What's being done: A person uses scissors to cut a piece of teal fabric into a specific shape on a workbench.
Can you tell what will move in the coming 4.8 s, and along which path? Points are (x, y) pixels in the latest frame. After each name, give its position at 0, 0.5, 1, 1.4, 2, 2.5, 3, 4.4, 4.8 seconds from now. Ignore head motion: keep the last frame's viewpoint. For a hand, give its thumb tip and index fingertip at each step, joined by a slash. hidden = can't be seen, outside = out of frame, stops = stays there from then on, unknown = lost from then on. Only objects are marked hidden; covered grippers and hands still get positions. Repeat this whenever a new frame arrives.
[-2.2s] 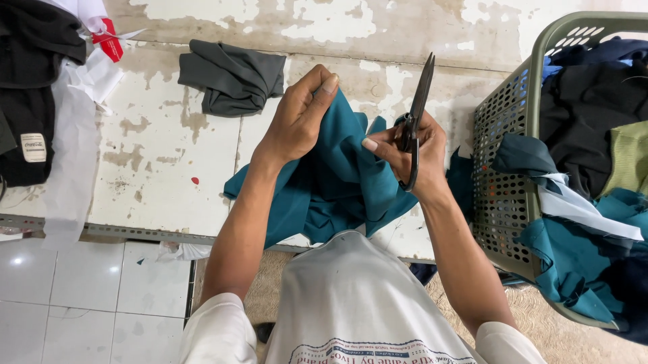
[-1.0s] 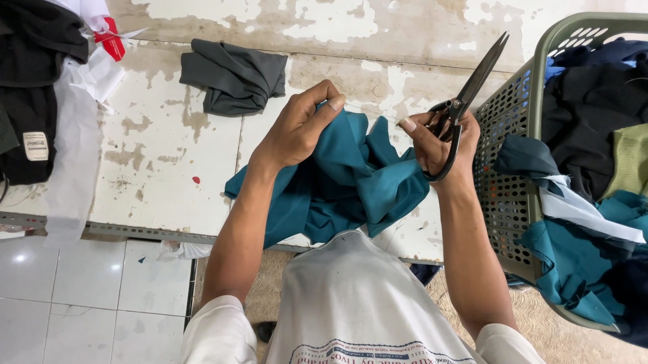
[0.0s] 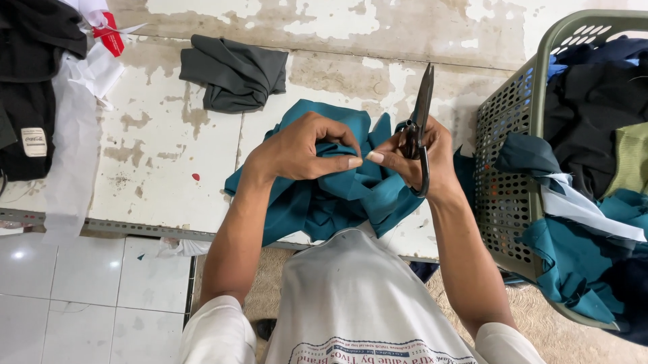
black scissors: (416, 126) (418, 127) (418, 137) (401, 206) (385, 206) (385, 205) (410, 185) (422, 152) (434, 153)
left hand: (362, 159)/(361, 159) (364, 164)/(365, 156) (355, 155)/(362, 160) (353, 157)/(363, 161) (353, 168)/(365, 172) (352, 169)/(364, 171) (350, 164)/(360, 168) (370, 179)/(372, 139) (366, 169)/(376, 163)
right hand: (370, 152)/(399, 142) (376, 144)/(402, 140) (388, 143)/(408, 147) (394, 208)/(393, 217) (374, 205)/(384, 216) (370, 210)/(386, 220) (387, 192)/(384, 191) (377, 175)/(397, 170) (382, 173)/(396, 170)

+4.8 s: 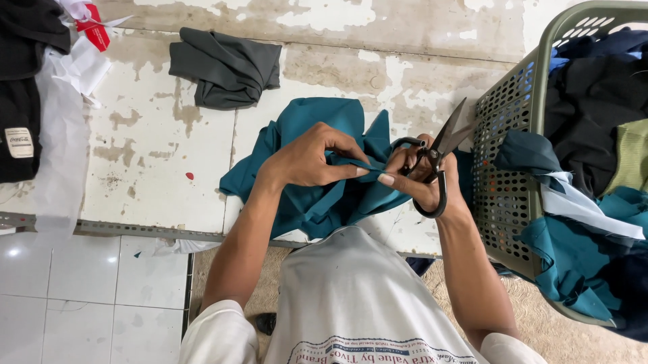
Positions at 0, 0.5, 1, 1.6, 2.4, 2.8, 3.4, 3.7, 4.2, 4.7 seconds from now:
large teal fabric piece: (319, 189) (315, 193) (316, 198) (335, 176) (330, 171) (328, 174) (332, 177) (330, 174) (343, 167) (329, 166)
black scissors: (434, 155) (437, 163) (409, 165) (437, 140) (419, 150) (408, 148) (461, 144) (432, 163) (480, 162) (417, 181)
left hand: (365, 171)/(375, 166) (363, 161)/(378, 160) (365, 167)/(376, 169) (356, 148)/(359, 128) (344, 119)/(349, 123) (353, 133)/(351, 134) (358, 146)/(361, 133) (348, 122)/(353, 122) (347, 130)/(344, 137) (314, 89)/(321, 88)
right hand: (381, 175)/(395, 172) (381, 173)/(414, 168) (372, 181)/(397, 172) (415, 134)/(443, 136) (376, 166)/(402, 160) (378, 164)/(406, 152) (434, 129)/(462, 138) (421, 146)/(439, 159) (471, 127)/(477, 154) (396, 185)/(416, 178)

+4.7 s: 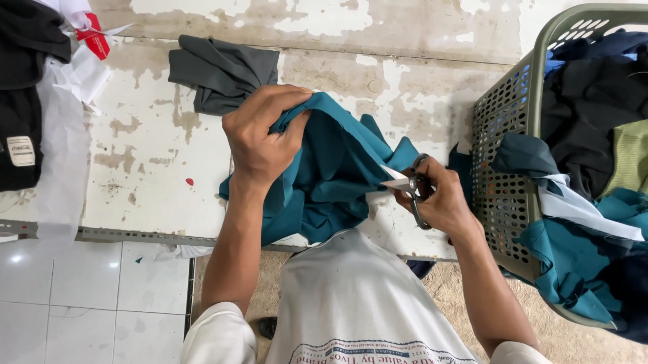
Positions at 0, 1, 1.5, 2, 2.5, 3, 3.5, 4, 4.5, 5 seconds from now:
large teal fabric piece: (324, 172) (329, 167) (309, 168) (301, 160) (304, 166) stops
black scissors: (413, 184) (478, 166) (459, 181) (447, 173) (473, 160) (470, 160) (452, 169) (458, 169) (450, 159) (466, 188)
left hand: (307, 96)/(314, 95) (313, 159)/(295, 166) (350, 158)/(374, 159) (343, 136)/(365, 151) (364, 139)/(374, 152) (375, 157)/(375, 157) (373, 171)/(369, 172) (378, 185)/(377, 179) (366, 162)/(362, 177) (347, 146)/(354, 157)
right hand: (393, 188)/(413, 181) (446, 152)/(463, 162) (421, 179)/(439, 185) (420, 171)/(437, 178) (434, 169)/(448, 171) (437, 167)/(450, 173) (413, 177)/(438, 176) (417, 170)/(441, 171) (407, 160)/(431, 169) (429, 174)/(449, 193)

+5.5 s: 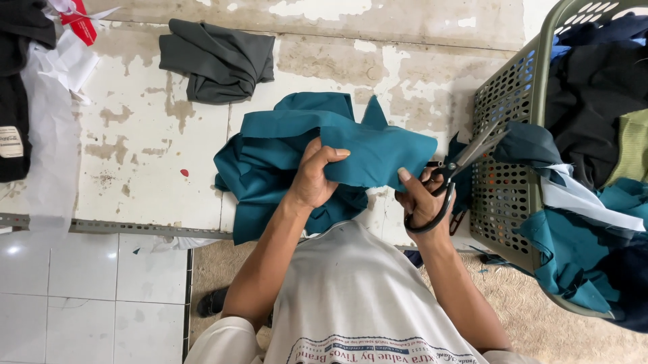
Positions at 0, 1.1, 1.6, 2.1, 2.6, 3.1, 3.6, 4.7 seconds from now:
large teal fabric piece: (299, 157) (305, 162) (292, 132) (271, 136) (271, 136) (266, 137) (266, 137) (268, 143)
black scissors: (451, 170) (484, 121) (463, 131) (420, 115) (401, 167) (400, 179) (403, 174) (381, 209)
folded gray cloth: (219, 61) (219, 61) (213, 50) (200, 45) stops
left hand: (346, 147)/(335, 155) (370, 213)/(359, 184) (362, 182)/(346, 161) (346, 169)/(339, 155) (355, 173)/(354, 184) (352, 173)/(356, 150) (367, 171)/(327, 128) (367, 179)/(365, 181)
right hand: (404, 171)/(420, 181) (438, 124)/(456, 132) (426, 131)/(441, 140) (396, 117)/(408, 130) (379, 169)/(392, 174) (388, 183)/(399, 185) (393, 163)/(390, 183) (375, 195)/(369, 221)

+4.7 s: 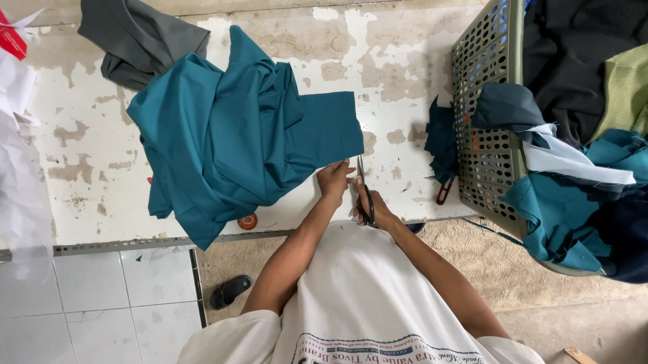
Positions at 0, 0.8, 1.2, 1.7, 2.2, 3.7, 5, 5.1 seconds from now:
black scissors: (364, 190) (360, 182) (359, 183) (362, 183) (361, 183) (360, 182) (381, 151) (381, 151)
left hand: (348, 159)/(347, 161) (347, 169)/(351, 149) (349, 172)/(354, 152) (347, 162)/(350, 168) (352, 152)/(355, 163) (352, 151)/(352, 160) (345, 149)/(344, 156) (345, 150)/(342, 158)
right hand: (357, 176)/(355, 204) (352, 170)/(351, 199) (351, 170)/(349, 198) (354, 167)/(351, 196) (352, 168)/(348, 197) (353, 165)/(345, 198) (358, 146)/(369, 156) (359, 146)/(370, 155)

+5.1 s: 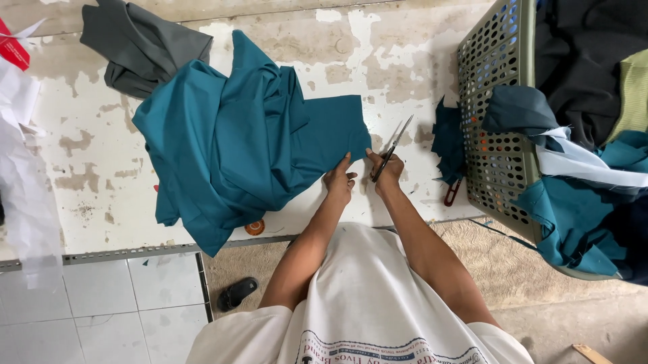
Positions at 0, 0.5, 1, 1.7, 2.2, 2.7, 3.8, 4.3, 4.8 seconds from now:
black scissors: (388, 154) (377, 190) (367, 190) (367, 188) stops
right hand: (365, 150)/(376, 159) (370, 179)/(364, 204) (359, 177)/(354, 204) (359, 174)/(356, 203) (359, 172)/(357, 200) (357, 168)/(356, 198) (357, 169)/(356, 197) (357, 178)/(357, 200) (354, 176)/(356, 201)

